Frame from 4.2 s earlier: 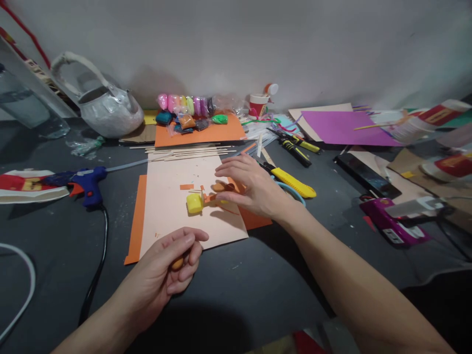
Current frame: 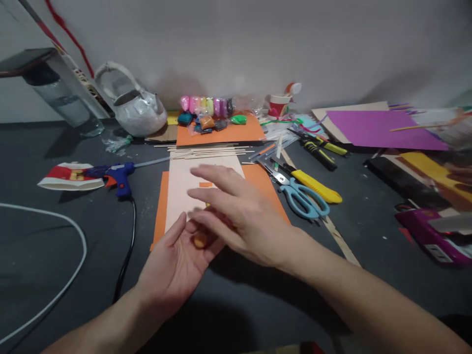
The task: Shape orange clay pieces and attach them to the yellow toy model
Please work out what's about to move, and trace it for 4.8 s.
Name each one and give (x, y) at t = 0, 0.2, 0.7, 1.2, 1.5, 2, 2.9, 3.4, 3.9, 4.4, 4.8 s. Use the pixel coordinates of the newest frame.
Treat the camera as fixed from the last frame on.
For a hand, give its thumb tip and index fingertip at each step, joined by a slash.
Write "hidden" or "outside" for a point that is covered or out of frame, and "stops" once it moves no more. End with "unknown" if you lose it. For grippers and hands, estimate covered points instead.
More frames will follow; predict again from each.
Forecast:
small orange clay piece: hidden (201, 240) (212, 230) (211, 223) (211, 226) (214, 233) (211, 233) stops
right hand: (193, 221)/(185, 202) (201, 245)/(199, 233) (214, 231)/(210, 228) (219, 225)/(207, 220) (213, 236)/(207, 216) (211, 237)/(204, 223) (208, 245)/(205, 225) (207, 248)/(205, 224) (206, 244)/(198, 215) (205, 242)/(197, 219) (203, 244)/(194, 219)

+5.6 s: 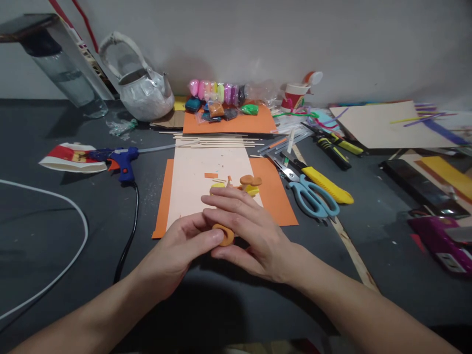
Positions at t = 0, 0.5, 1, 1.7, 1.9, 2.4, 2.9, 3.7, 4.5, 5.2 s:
left hand: (231, 227)/(234, 226) (231, 235)/(229, 237) (231, 235)/(236, 231) (233, 237)/(231, 234) (232, 235)/(230, 235) (234, 233)/(234, 228) (232, 228)/(232, 226) (231, 232)/(228, 227) (230, 226)/(230, 226) (228, 226)/(242, 220)
right hand: (211, 256)/(204, 217) (208, 260)/(198, 217) (216, 262)/(200, 223) (214, 266)/(201, 221) (214, 268)/(201, 220) (216, 264)/(201, 223) (208, 267)/(197, 209) (209, 266)/(197, 217) (212, 246)/(202, 218) (215, 247)/(205, 209)

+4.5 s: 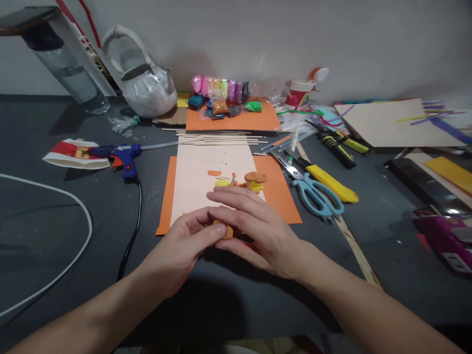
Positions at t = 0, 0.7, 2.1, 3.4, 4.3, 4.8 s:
small orange clay piece: (224, 230) (228, 227) (223, 228) (231, 221) (218, 234) (207, 226)
left hand: (237, 223)/(236, 223) (234, 223)/(248, 218) (236, 224)/(242, 224) (209, 203)/(220, 193) (201, 192)/(239, 200) (187, 188)/(229, 190)
right hand: (218, 243)/(208, 215) (221, 244)/(211, 206) (220, 242)/(207, 213) (220, 226)/(223, 210) (211, 241)/(208, 216) (215, 241)/(206, 228)

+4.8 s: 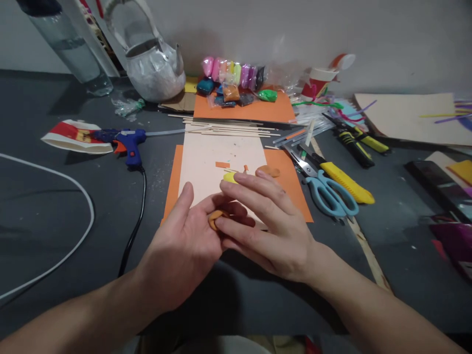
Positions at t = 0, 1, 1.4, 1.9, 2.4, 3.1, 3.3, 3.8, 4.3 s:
small orange clay piece: (217, 220) (221, 231) (221, 232) (217, 221) (231, 215) (229, 219) (234, 220) (227, 213) (232, 218)
left hand: (196, 178)/(243, 183) (222, 194)/(245, 194) (225, 190)/(255, 192) (212, 186)/(247, 184) (231, 203)/(244, 196) (241, 211)/(244, 212) (243, 210)/(240, 210) (238, 206)/(234, 207) (242, 211)/(239, 207)
right hand: (225, 237)/(217, 223) (225, 230)/(221, 222) (227, 231)/(223, 224) (225, 231)/(218, 207) (236, 221)/(228, 203) (239, 221)/(223, 199) (238, 231)/(221, 198) (216, 250)/(220, 186) (227, 234)/(219, 191)

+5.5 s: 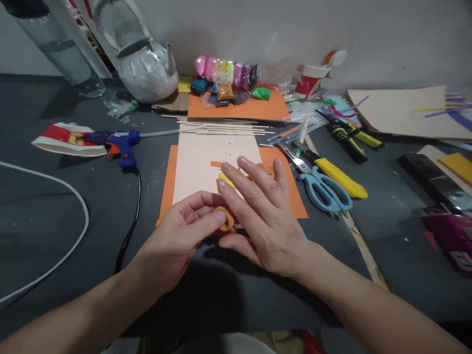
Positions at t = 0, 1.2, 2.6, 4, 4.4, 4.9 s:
small orange clay piece: (225, 219) (227, 219) (222, 216) (220, 211) (221, 210) (224, 213)
left hand: (234, 208)/(231, 203) (237, 212)/(234, 205) (232, 213)/(230, 207) (231, 205)/(221, 197) (231, 207)/(220, 200) (234, 208)/(221, 205)
right hand: (216, 245)/(214, 184) (218, 234)/(214, 189) (233, 215)/(228, 214) (224, 225)/(213, 193) (222, 227)/(215, 195) (226, 221)/(223, 207)

